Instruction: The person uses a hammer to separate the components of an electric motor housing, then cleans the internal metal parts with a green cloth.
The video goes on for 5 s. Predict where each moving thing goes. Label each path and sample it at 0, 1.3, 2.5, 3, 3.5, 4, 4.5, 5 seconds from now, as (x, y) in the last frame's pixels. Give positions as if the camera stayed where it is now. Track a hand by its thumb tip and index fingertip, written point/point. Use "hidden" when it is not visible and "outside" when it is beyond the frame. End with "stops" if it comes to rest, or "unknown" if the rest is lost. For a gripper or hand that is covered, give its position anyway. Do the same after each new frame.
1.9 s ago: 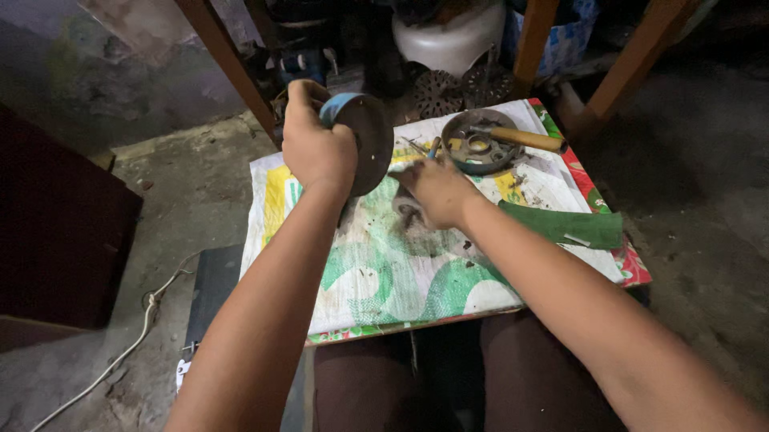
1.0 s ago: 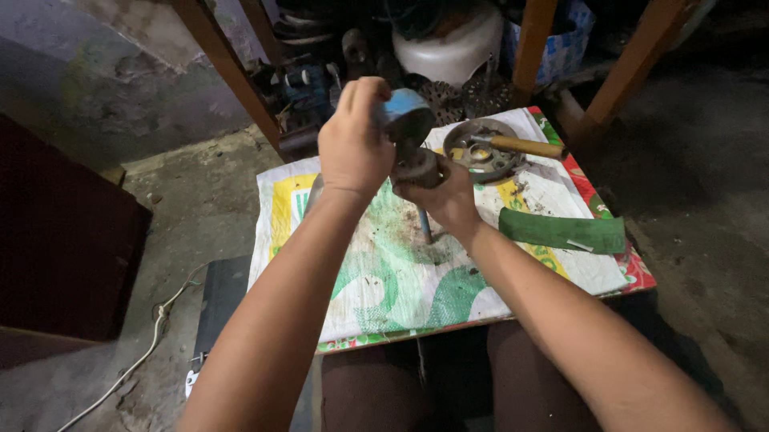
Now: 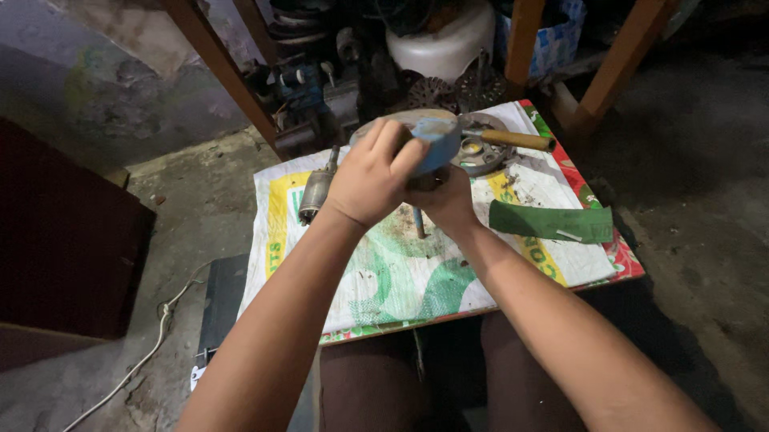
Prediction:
blue round motor end cover: (423, 137) (409, 149) (435, 149) (412, 69) (381, 189) (380, 200) stops
motor rotor with blue-tipped shaft: (421, 186) (418, 217) (419, 205) (405, 181) (464, 170) (488, 175) (466, 182) (462, 178)
left hand: (412, 168)/(422, 145) (376, 191)/(408, 136) (465, 185)/(423, 88) (430, 121)/(377, 3) (350, 174)/(370, 167) (334, 196)/(361, 185) (342, 202)/(364, 190) (363, 206)/(361, 188)
right hand: (399, 191)/(412, 177) (398, 200)/(408, 172) (396, 198)/(413, 167) (390, 205)/(407, 167) (446, 203)/(456, 162) (481, 172)/(486, 162) (459, 179)/(471, 171) (456, 187)/(461, 171)

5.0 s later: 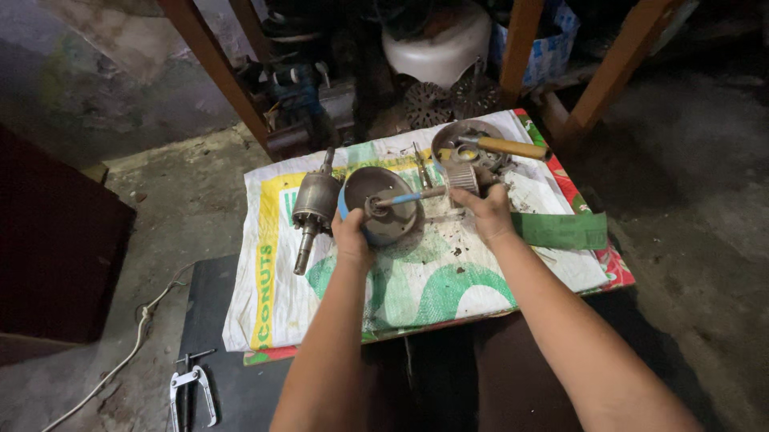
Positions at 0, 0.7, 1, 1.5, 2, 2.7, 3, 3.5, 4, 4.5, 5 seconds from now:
blue round motor end cover: (377, 206) (392, 197) (389, 195) (399, 198) (409, 184) (412, 181) (399, 180) (393, 178) (396, 176) stops
motor rotor with blue-tipped shaft: (461, 184) (454, 190) (449, 196) (437, 206) (428, 187) (415, 160) (397, 160) (380, 157) (384, 153) stops
wooden-handled hammer: (500, 146) (500, 146) (500, 146) (500, 146) (500, 146) (500, 146) (500, 146) (500, 146) (485, 144) (470, 127) (463, 163)
left hand: (361, 210)/(358, 191) (376, 189)/(378, 162) (371, 217)/(376, 170) (367, 195)/(365, 201) (387, 149)/(381, 148) (405, 184)/(371, 155) (384, 185)/(366, 160) (368, 176)/(354, 152) (370, 162)/(358, 155) (378, 158)/(363, 151) (378, 158)/(363, 151)
right hand: (455, 193)/(460, 177) (461, 192)/(459, 171) (448, 209)/(458, 177) (440, 217)/(442, 181) (453, 194)/(446, 181) (455, 195)/(447, 176) (446, 197)/(441, 192) (468, 166)/(469, 151) (498, 163)/(512, 162) (476, 162)/(493, 164) (481, 189)/(491, 177)

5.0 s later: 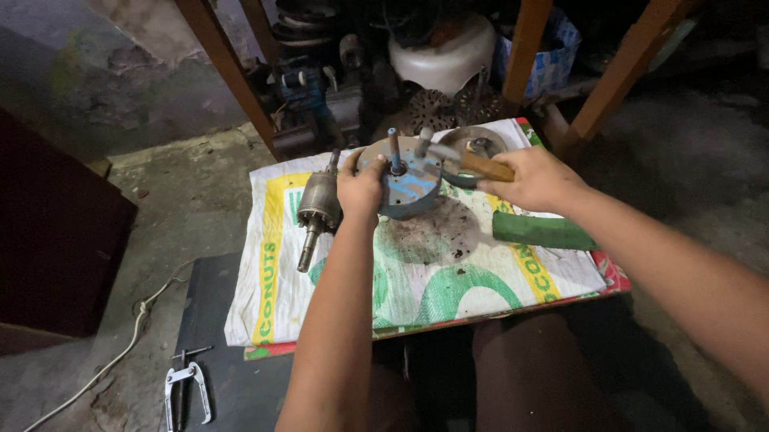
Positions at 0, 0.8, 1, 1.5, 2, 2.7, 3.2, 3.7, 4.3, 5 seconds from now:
motor rotor with blue-tipped shaft: (394, 150) (400, 165) (390, 153) (392, 152) (394, 143) (382, 151) (394, 150) (400, 155) (397, 152) (403, 149)
wooden-handled hammer: (469, 161) (456, 129) (455, 123) (455, 167) (453, 143) (469, 124) (447, 169) (447, 146) (499, 74) (476, 125)
left hand: (382, 157)/(368, 150) (390, 156)/(368, 153) (378, 147)/(359, 149) (378, 148)/(360, 152) (372, 159)/(355, 170) (364, 155)/(354, 157) (371, 152)/(361, 155) (374, 158)/(354, 168) (377, 152)/(364, 160) (380, 149)/(367, 154)
right hand: (483, 190)/(492, 180) (433, 171)/(448, 162) (441, 161)/(456, 167) (484, 192)/(483, 174) (436, 189)/(448, 180) (459, 168)/(470, 174) (482, 202)/(484, 184) (437, 188)/(454, 181) (487, 142)/(508, 132) (490, 172)/(499, 154)

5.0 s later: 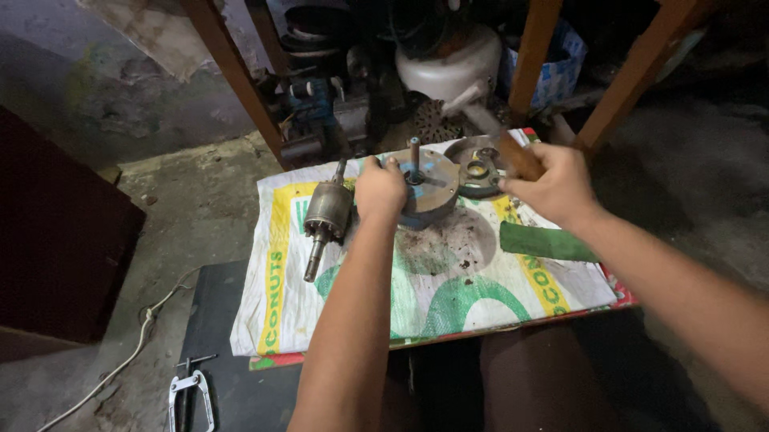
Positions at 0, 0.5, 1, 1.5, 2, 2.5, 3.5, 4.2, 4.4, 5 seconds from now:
wooden-handled hammer: (502, 139) (506, 130) (498, 134) (483, 171) (485, 165) (514, 125) (479, 178) (482, 161) (484, 154) (474, 170)
right hand: (504, 183)/(514, 165) (502, 154)/(515, 151) (504, 158)/(514, 147) (484, 200)/(499, 197) (465, 194)/(473, 186) (498, 147)/(510, 145) (486, 202)/(503, 196) (459, 187)/(473, 190) (470, 187)/(486, 181) (509, 194)/(502, 175)

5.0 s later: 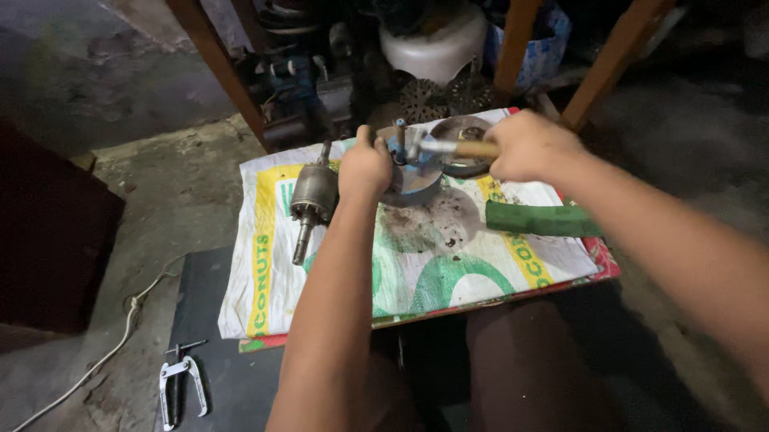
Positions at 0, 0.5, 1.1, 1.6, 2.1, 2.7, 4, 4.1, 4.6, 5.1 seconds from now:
blue round motor end cover: (408, 168) (402, 165) (401, 167) (382, 168) (412, 164) (417, 168) (416, 170) (415, 166) stops
motor rotor with blue-tipped shaft: (400, 138) (392, 139) (387, 144) (351, 152) hidden hidden hidden hidden hidden hidden
wooden-handled hammer: (461, 148) (458, 166) (478, 182) (484, 177) (483, 174) (482, 173) (475, 203) stops
left hand: (380, 138)/(370, 132) (372, 140)/(365, 137) (368, 146)/(355, 147) (347, 159)/(329, 158) (404, 115)/(397, 107) (412, 89)/(406, 130) (424, 94)/(418, 125) (413, 90)/(406, 123) (392, 85)/(391, 118) (393, 85)/(399, 117)
right hand: (496, 172)/(490, 152) (496, 189)/(487, 168) (472, 207)/(485, 201) (475, 201)/(482, 199) (470, 201)/(479, 200) (473, 202)/(475, 197) (433, 126)/(432, 126) (430, 128)/(425, 129) (446, 143)/(445, 154) (424, 170)/(437, 151)

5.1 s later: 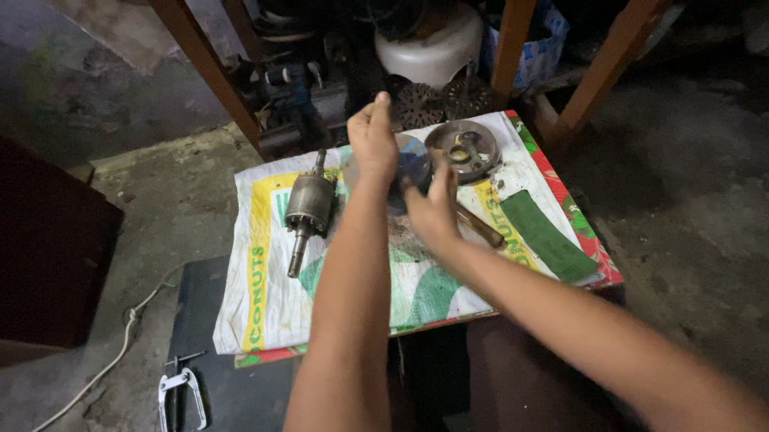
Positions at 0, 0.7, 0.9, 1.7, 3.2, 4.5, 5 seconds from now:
wooden-handled hammer: (473, 222) (473, 222) (473, 222) (467, 191) (483, 160) (461, 166) (449, 161)
left hand: (381, 95)/(388, 126) (373, 93)/(379, 120) (396, 100)/(396, 131) (407, 99)/(404, 129) (429, 205)/(361, 138) (435, 191)/(356, 143) (383, 162)/(362, 151)
right hand: (416, 180)/(428, 160) (444, 150)/(420, 152) (479, 137)/(445, 165) (447, 214)/(459, 192) (482, 174)/(481, 151) (489, 189)/(486, 169) (452, 179)/(475, 183)

